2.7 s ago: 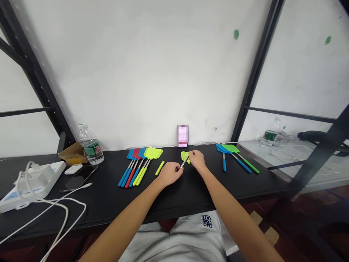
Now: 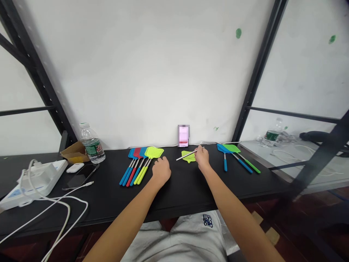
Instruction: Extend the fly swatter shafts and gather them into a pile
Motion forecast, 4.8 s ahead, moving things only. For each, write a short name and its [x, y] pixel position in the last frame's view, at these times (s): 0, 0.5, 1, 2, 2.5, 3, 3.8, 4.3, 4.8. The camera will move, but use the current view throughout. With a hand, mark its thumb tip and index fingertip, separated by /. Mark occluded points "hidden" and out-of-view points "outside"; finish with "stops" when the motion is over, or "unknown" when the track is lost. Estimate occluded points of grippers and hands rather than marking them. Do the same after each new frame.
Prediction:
yellow-green fly swatter head: [189, 156] [189, 156] [189, 156] [189, 156] [189, 156] [186, 154] [195, 142] stops
telescopic metal shaft: hidden hidden [187, 155] [175, 150] [176, 151] [175, 149] [181, 151] stops
left hand: [167, 166]/[166, 163] [171, 164]/[174, 162] [179, 163]/[178, 166] [178, 164]/[176, 168] [179, 164]/[176, 168] [180, 158]/[175, 164] [180, 157]/[177, 165] stops

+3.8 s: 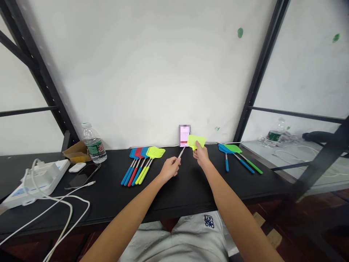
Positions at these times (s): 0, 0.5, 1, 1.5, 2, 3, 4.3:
yellow-green fly swatter head: [196, 142] [196, 140] [194, 140] [193, 140] [191, 141] [189, 142] [204, 137]
telescopic metal shaft: [182, 151] [183, 153] [183, 154] [182, 155] [181, 155] [180, 155] [189, 153]
right hand: [194, 141]/[195, 147] [191, 141]/[191, 144] [190, 143]/[190, 145] [187, 145]/[188, 149] [185, 147]/[187, 151] [182, 149]/[184, 153] [195, 141]/[196, 146]

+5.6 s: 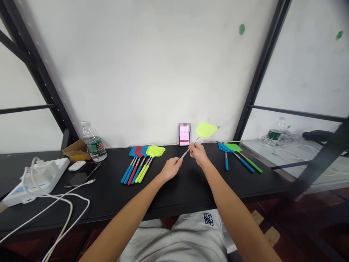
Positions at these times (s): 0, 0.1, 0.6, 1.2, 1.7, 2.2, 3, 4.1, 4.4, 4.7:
yellow-green fly swatter head: [206, 130] [210, 130] [218, 132] [224, 141] [216, 145] [211, 143] [191, 143] [188, 144] [184, 145] [167, 148]
telescopic metal shaft: [188, 151] [190, 149] [194, 151] [195, 152] [186, 153] [185, 152] [175, 153] [174, 154] [172, 154] [162, 156]
yellow-green handle grip: hidden hidden hidden [173, 164] [164, 161] hidden hidden hidden hidden hidden
left hand: [183, 158]/[180, 167] [182, 159]/[179, 167] [183, 161]/[179, 169] [179, 162]/[173, 169] [168, 161]/[164, 164] [168, 161]/[165, 164] [170, 159]/[166, 163] [172, 159]/[169, 162] [172, 159]/[169, 163] [162, 160]/[158, 162]
right hand: [188, 143]/[190, 147] [191, 141]/[192, 146] [200, 138]/[200, 144] [219, 138]/[211, 143] [221, 144]/[221, 143] [217, 141]/[216, 141] [193, 143]/[193, 145] [189, 144]/[189, 147] [201, 143]/[198, 148] [226, 151]/[230, 151]

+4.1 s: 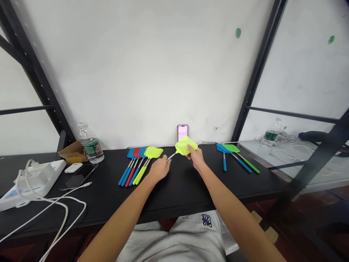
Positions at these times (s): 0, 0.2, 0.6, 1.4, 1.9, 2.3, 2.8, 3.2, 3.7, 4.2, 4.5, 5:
yellow-green fly swatter head: [186, 146] [182, 147] [165, 150] [158, 152] stops
telescopic metal shaft: [172, 156] [170, 156] [160, 158] hidden hidden hidden [150, 163] stops
blue fly swatter: [233, 154] [233, 154] [233, 154] [224, 154] [228, 140] [220, 138] [183, 150] [184, 153] [181, 156] [181, 156] [182, 155] [186, 152]
blue handle grip: [245, 166] [245, 166] [245, 166] hidden hidden [205, 160] [174, 163] [174, 164] hidden hidden hidden hidden
left hand: [170, 161]/[167, 163] [170, 160]/[167, 164] [160, 162]/[157, 164] [152, 165]/[150, 163] [153, 162]/[150, 162] [168, 159]/[165, 162] [179, 162]/[176, 167] [179, 163]/[176, 167] [178, 161]/[176, 166] [179, 162]/[178, 167] stops
right hand: [187, 145]/[187, 149] [199, 144]/[196, 149] [224, 152]/[228, 152] [226, 158]/[229, 156] [227, 144]/[227, 145] [217, 139]/[212, 143] [182, 150]/[179, 156] [191, 145]/[194, 152] [180, 154]/[182, 160] [179, 155]/[181, 159] [180, 153]/[181, 158] [184, 150]/[182, 155]

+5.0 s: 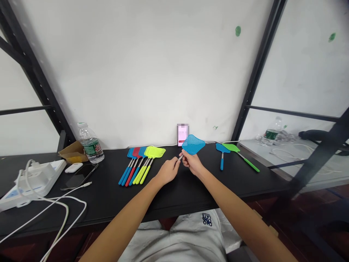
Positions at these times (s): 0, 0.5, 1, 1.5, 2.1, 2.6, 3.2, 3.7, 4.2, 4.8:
blue fly swatter: [185, 151] [189, 150] [198, 151] [199, 149] [203, 148] [210, 150] [199, 152] [193, 154] [193, 153] [186, 155]
blue handle grip: hidden [179, 161] [188, 164] [189, 162] [191, 160] [190, 162] [172, 160] [171, 161] [170, 161] hidden
left hand: [180, 162]/[179, 167] [181, 162]/[179, 167] [191, 163]/[188, 172] [192, 160]/[187, 169] [193, 160]/[189, 170] [189, 167]/[184, 167] [172, 163]/[169, 164] [172, 164]/[168, 163] [172, 163]/[166, 162] [185, 164]/[181, 170]
right hand: [183, 150]/[182, 155] [189, 144]/[187, 153] [203, 141]/[198, 151] [203, 140]/[200, 150] [205, 141]/[203, 149] [213, 145]/[213, 150] [200, 146]/[197, 152] [191, 151]/[190, 156] [193, 148]/[190, 154] [187, 151]/[184, 156]

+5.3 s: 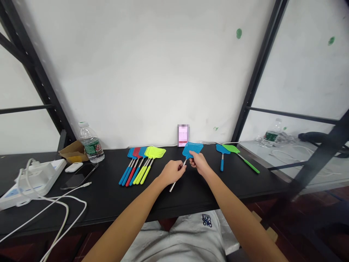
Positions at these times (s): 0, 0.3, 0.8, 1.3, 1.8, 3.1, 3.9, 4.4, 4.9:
blue fly swatter: [188, 157] [188, 157] [188, 157] [187, 156] [188, 154] [192, 150] [194, 155] [190, 154] [190, 156]
right hand: [189, 152]/[192, 157] [189, 152]/[192, 157] [189, 152]/[192, 157] [185, 154]/[188, 159] [185, 151]/[187, 157] [185, 152]/[185, 158] [198, 144]/[201, 151] [198, 145]/[201, 152] [195, 153]/[199, 158]

